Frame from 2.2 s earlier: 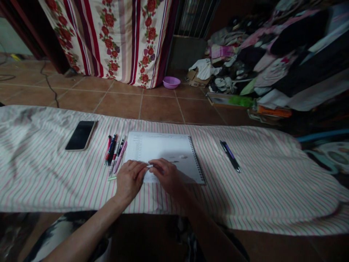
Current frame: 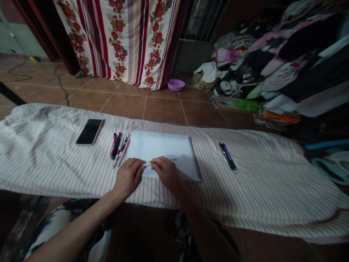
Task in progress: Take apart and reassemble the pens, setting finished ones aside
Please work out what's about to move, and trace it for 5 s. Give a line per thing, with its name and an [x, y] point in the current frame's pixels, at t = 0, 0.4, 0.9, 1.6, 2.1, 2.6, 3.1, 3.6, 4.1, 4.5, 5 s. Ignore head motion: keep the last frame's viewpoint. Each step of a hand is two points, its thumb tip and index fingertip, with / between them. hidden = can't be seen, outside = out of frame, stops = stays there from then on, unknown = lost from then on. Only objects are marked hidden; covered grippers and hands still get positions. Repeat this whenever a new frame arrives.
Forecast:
white pen barrel: [137, 167] [138, 167] [139, 167] [140, 166] [141, 162] [143, 159] stops
thin white ink refill: [167, 159] [167, 159] [167, 159] [167, 159] [167, 159] [168, 159] [166, 159] [165, 158] [167, 150] [172, 149] [175, 151]
left hand: [144, 167]/[145, 164] [145, 167]/[147, 165] [146, 168]/[150, 163] [147, 167]/[150, 163] [147, 162]/[149, 159] [148, 159]/[150, 156] [147, 160]/[149, 156] stops
right hand: [153, 164]/[149, 165] [152, 166]/[149, 166] [152, 166]/[149, 164] [157, 163]/[153, 159] [174, 157]/[170, 155] [177, 159]/[175, 156] [171, 161]/[168, 159] [171, 159]/[170, 159] [172, 155]/[167, 155] [178, 151]/[172, 148] [182, 148]/[178, 147]

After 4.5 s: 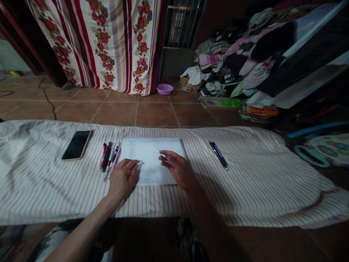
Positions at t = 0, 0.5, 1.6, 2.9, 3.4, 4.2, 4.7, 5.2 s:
white pen barrel: [133, 166] [134, 167] [137, 169] stops
left hand: [136, 166]/[139, 162] [137, 165]/[140, 162] [143, 168]/[143, 167] [145, 169]/[146, 168] stops
right hand: [168, 155]/[162, 153] [172, 151]/[168, 151] [165, 154]/[163, 155] [163, 155]/[160, 156] stops

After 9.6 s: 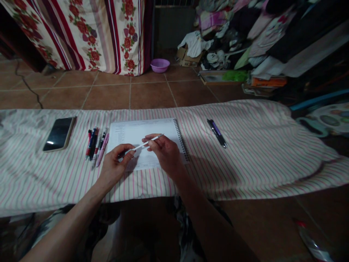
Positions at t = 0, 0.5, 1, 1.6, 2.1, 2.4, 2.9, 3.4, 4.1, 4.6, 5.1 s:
thin white ink refill: [148, 142] [149, 142] [149, 142] [150, 142] [154, 139] [156, 138] [153, 140] stops

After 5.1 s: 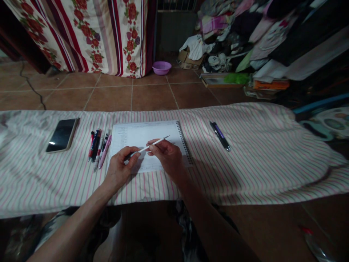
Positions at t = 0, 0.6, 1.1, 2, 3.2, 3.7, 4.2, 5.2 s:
thin white ink refill: [154, 143] [155, 143] [155, 143] [155, 145] [162, 144] [158, 156] stops
right hand: [150, 146]/[149, 147] [151, 146]/[150, 147] [150, 146]/[150, 146] [149, 145]/[151, 149] [158, 142]/[156, 144] [144, 153]/[144, 154] stops

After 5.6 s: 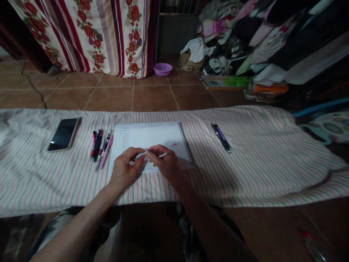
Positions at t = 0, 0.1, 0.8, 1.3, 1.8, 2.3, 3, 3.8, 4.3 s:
thin white ink refill: [161, 156] [161, 156] [169, 142] [166, 143] [162, 144] stops
right hand: [148, 153]/[147, 153] [148, 153]/[147, 153] [162, 141]/[159, 140] [161, 141]/[155, 144] [157, 142]/[152, 145] [155, 144]/[152, 144] stops

